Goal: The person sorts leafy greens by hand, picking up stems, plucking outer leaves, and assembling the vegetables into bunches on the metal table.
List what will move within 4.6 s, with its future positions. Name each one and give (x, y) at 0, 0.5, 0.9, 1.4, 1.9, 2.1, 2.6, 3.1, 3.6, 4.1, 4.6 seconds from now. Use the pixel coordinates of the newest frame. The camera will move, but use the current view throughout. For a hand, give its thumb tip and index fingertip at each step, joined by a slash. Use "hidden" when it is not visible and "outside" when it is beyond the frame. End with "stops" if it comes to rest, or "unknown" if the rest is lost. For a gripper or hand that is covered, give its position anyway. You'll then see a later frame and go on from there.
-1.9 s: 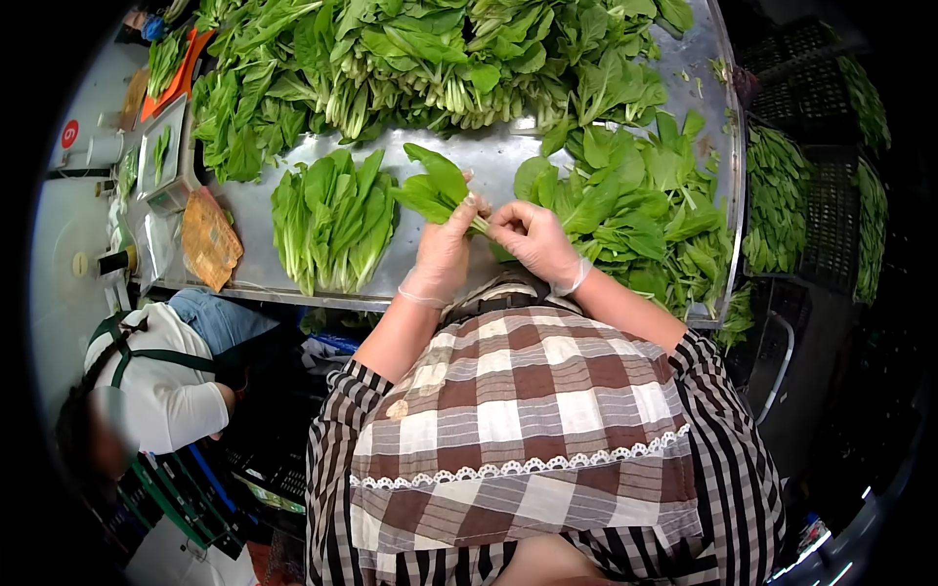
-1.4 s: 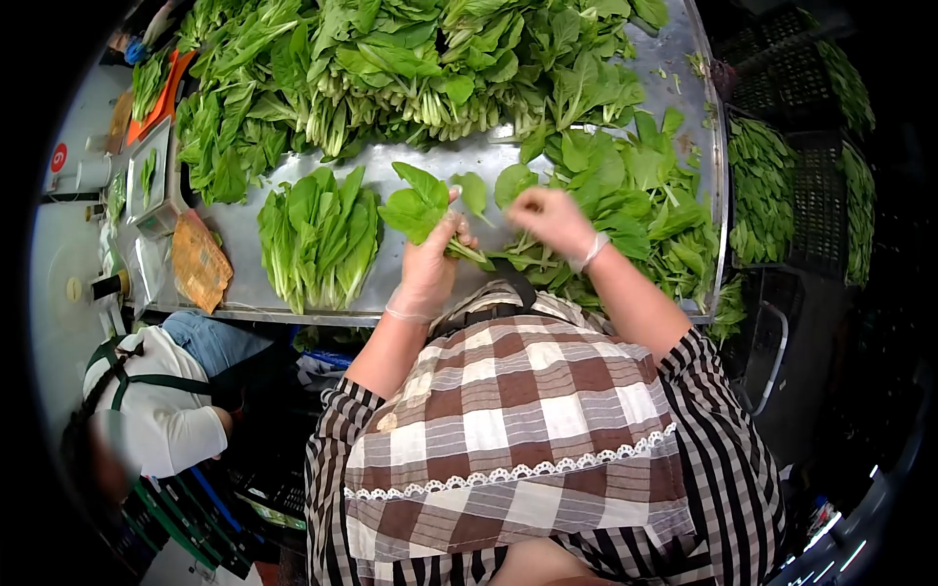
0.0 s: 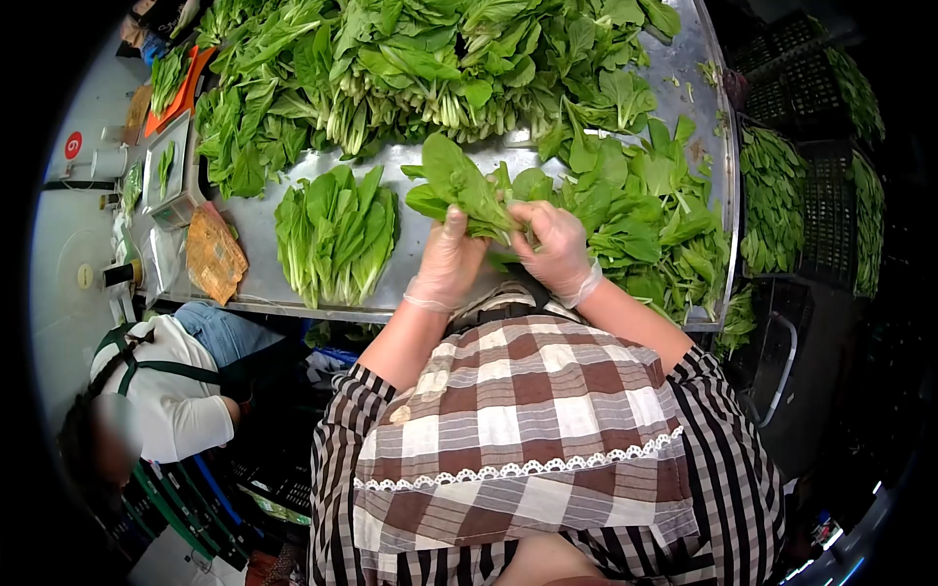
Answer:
small bunch of broad-leaved greens: (454, 195) (452, 196) (431, 190) (428, 188) (433, 196) (425, 190) (466, 191) (448, 200) (467, 195) stops
leafy green sprig: hidden hidden hidden hidden hidden (556, 129) (540, 163) (552, 153) (528, 192) hidden hidden
left hand: (456, 208)/(479, 180) (467, 204)/(467, 187) (440, 190)/(449, 184) (438, 187)/(448, 185) (453, 206)/(456, 200) (445, 195)/(445, 187) (489, 202)/(494, 186) (466, 197)/(478, 186) (486, 208)/(496, 201) stops
right hand: (518, 225)/(516, 216) (504, 241)/(494, 201) (522, 254)/(509, 233) (518, 264)/(514, 251) (575, 106)/(571, 94) (594, 114)/(593, 101) (546, 194)/(538, 193) (555, 189)/(546, 189) (517, 222)/(517, 233) (606, 138)/(607, 142) (635, 141)/(634, 139)

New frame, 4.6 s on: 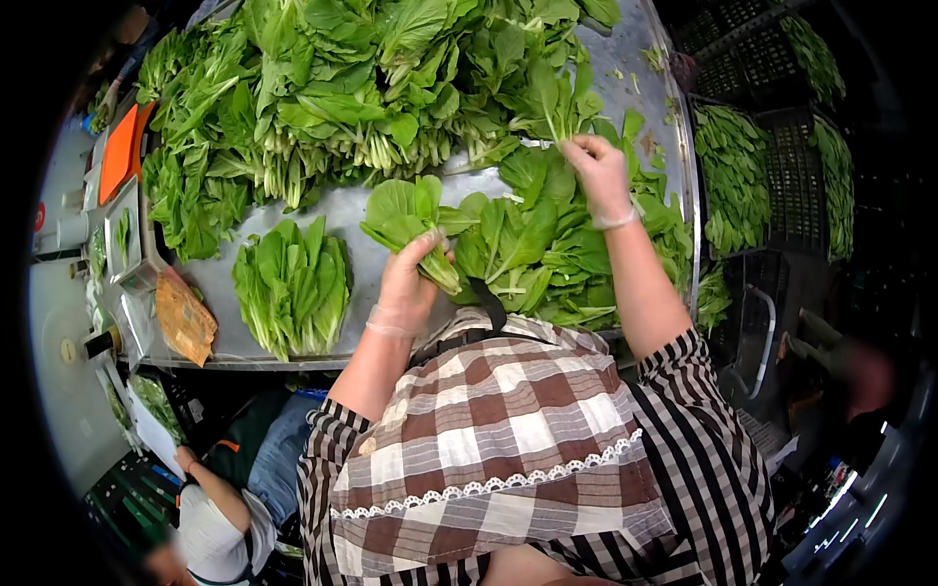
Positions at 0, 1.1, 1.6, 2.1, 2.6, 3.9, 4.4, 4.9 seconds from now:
small bunch of broad-leaved greens: (409, 223) (369, 230) (388, 230) (378, 228) (356, 235) (332, 282) stops
leafy green stalk: hidden hidden (567, 102) (468, 194) hidden hidden hidden hidden
left hand: (429, 235)/(435, 225) (393, 226)/(392, 221) (414, 231)/(411, 220) (405, 223)/(421, 210) (382, 224)/(396, 212) (358, 299)/(305, 265) (333, 285)/(287, 270) (341, 304)/(305, 286)
right hand: (567, 146)/(567, 144) (509, 133)/(525, 140) (556, 137)/(554, 144) (484, 249)/(483, 253) (471, 245)/(464, 251) (466, 222)/(458, 203) (496, 223)/(488, 198) (478, 159)/(489, 153)

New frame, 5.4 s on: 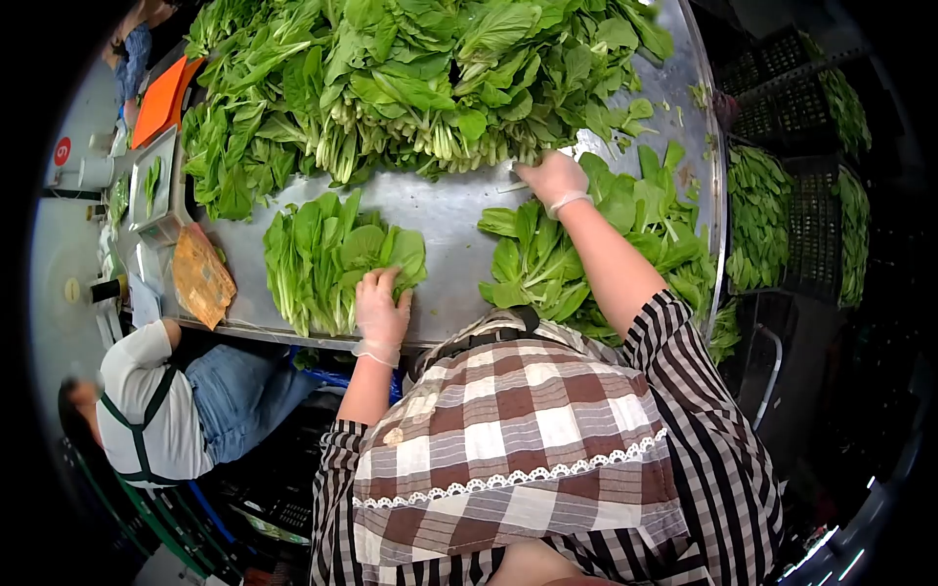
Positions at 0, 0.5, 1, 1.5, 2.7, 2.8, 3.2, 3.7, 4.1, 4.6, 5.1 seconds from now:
small bunch of narrow-leaved greens: hidden hidden (510, 212) (475, 224) (424, 235) (418, 238) (429, 234) (423, 230) (428, 229) stops
left hand: (406, 294)/(397, 270) (407, 287)/(398, 266) (496, 267)/(494, 262) (498, 256)/(497, 248) (451, 263)/(451, 258) (443, 262)/(443, 260) (455, 256)/(457, 258) (461, 263)/(456, 238) (466, 265)/(462, 247) stops
right hand: (519, 170)/(541, 171) (528, 172)/(542, 176) (533, 262)/(533, 258) (543, 237)/(538, 239) (515, 273)/(517, 272) (495, 264)/(500, 261) (468, 269)/(473, 259) (499, 246)/(503, 219) (541, 154)/(539, 159) (536, 147)/(553, 151) (537, 199)/(541, 208)

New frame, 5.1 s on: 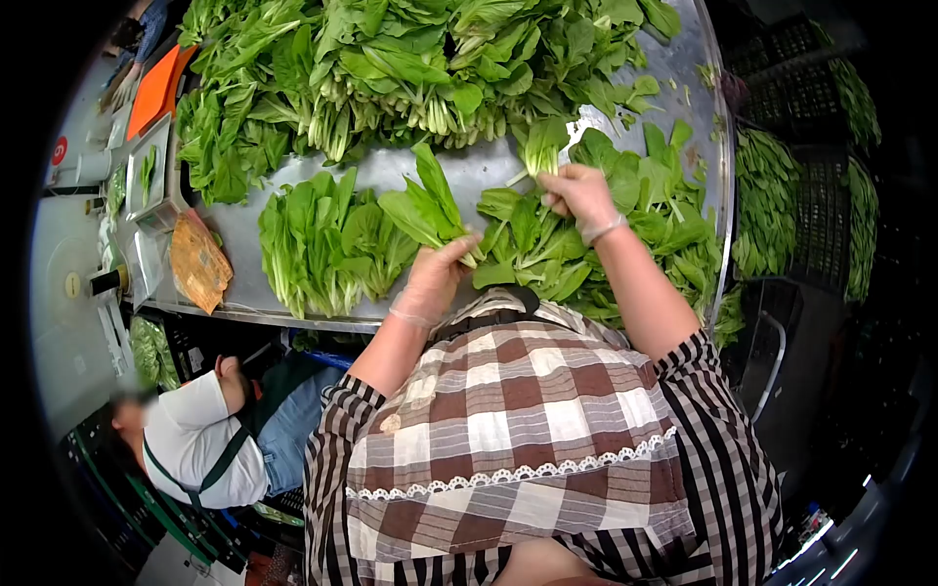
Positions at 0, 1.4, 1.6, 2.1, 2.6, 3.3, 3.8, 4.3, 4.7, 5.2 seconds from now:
small bunch of narrow-leaved greens: (429, 208) (458, 198) (465, 199) (453, 208) (443, 208) (444, 209) (447, 209) (449, 206) stops
leafy green stalk: (541, 149) (543, 178) (543, 178) (543, 178) (535, 176) (527, 172) (520, 174) (538, 185) (535, 181) (543, 174)
left hand: (469, 239)/(467, 229) (490, 231)/(490, 221) (496, 239)/(496, 227) (488, 234)/(491, 227) (478, 231)/(481, 229) (477, 229)/(479, 229) (477, 229)/(483, 229) (483, 236)/(487, 232) (483, 233)/(490, 230) (483, 234)/(489, 220)
right hand: (540, 177)/(544, 186) (505, 229)/(506, 230) (501, 232)/(505, 236) (515, 243)/(519, 246) (529, 216)/(541, 219) (521, 218)/(534, 217) (528, 217)/(538, 214) (495, 247)/(502, 241) (540, 220)/(555, 221) (544, 211)/(549, 214)

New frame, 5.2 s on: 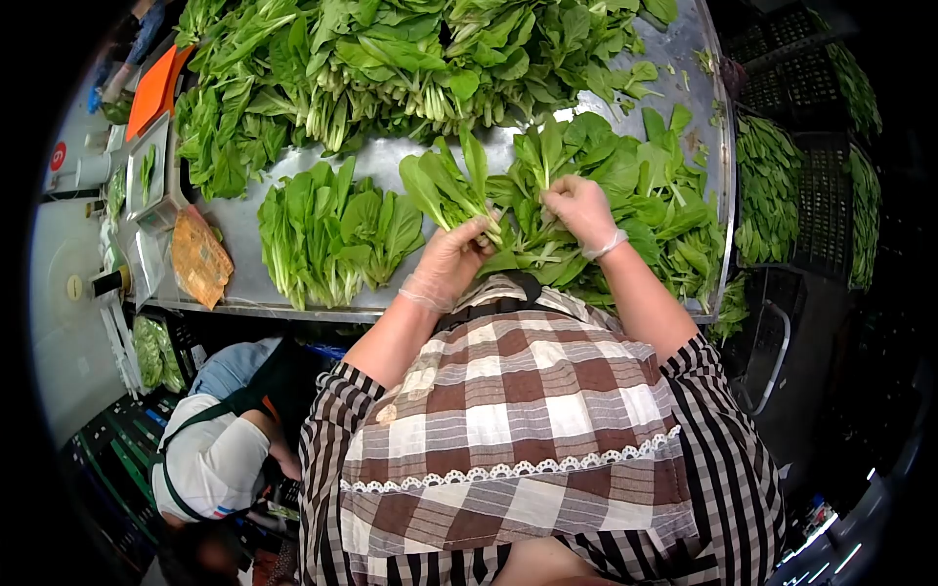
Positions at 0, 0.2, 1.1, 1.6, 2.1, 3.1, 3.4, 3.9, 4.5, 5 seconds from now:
large bunch of leafy greens: (303, 233) (303, 233) (303, 233) (303, 233) (303, 233) (303, 233) (320, 244) (353, 228) (337, 216) (243, 261)
small bunch of narrow-leaved greens: (450, 189) (448, 187) (457, 188) (425, 208) (411, 235) (398, 240) hidden hidden hidden hidden
leafy green stalk: (542, 158) (530, 160) (499, 181) hidden hidden hidden hidden hidden hidden hidden
left hand: (482, 219)/(489, 206) (480, 219)/(487, 208) (481, 219)/(485, 217) (455, 263)/(453, 245) (400, 287)/(380, 269) (289, 267)/(238, 272) (293, 248)/(264, 231) (405, 270)/(337, 217) (359, 249)/(308, 203) (244, 282)/(257, 256)
right hand: (544, 196)/(549, 199) (537, 197)/(535, 200) (497, 234)/(500, 231) (464, 248)/(461, 237) (435, 269)/(441, 269) (430, 267)/(440, 260) (387, 241)/(418, 243) (386, 224)/(388, 246) (384, 235)/(389, 238) (264, 222)/(275, 213)

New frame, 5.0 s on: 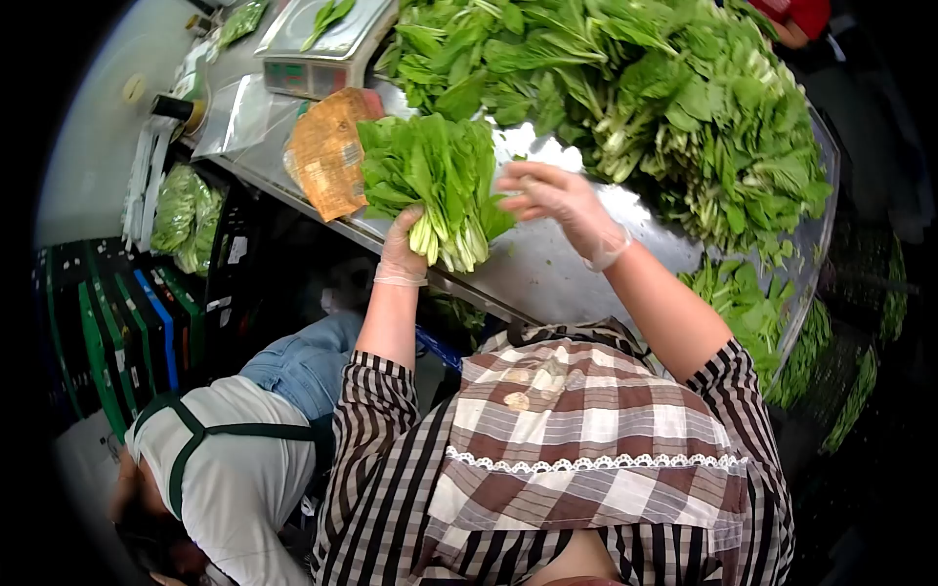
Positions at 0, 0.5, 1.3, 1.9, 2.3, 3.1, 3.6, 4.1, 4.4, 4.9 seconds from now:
large bunch of leafy greens: (435, 186) (324, 133) (367, 160) (307, 130) (296, 119) (296, 121) (282, 113) outside (338, 15) (326, 17)
left hand: (417, 206)/(435, 185) (300, 149)/(315, 125) (329, 163)/(364, 133) (274, 156)/(296, 125) (264, 147)/(288, 114) (259, 144)/(287, 109) (262, 137)/(288, 107) (280, 15)/outside (332, 40)/outside (333, 62)/(276, 15)
right hand: (525, 181)/(513, 170) (487, 210)/(482, 191) (460, 126)/(461, 118) (387, 178)/(399, 167) (364, 172)/(363, 157) (411, 257)/(413, 238) (420, 176)/(429, 182) (501, 276)/(502, 271) (497, 278)/(497, 272) (490, 280)/(489, 274)

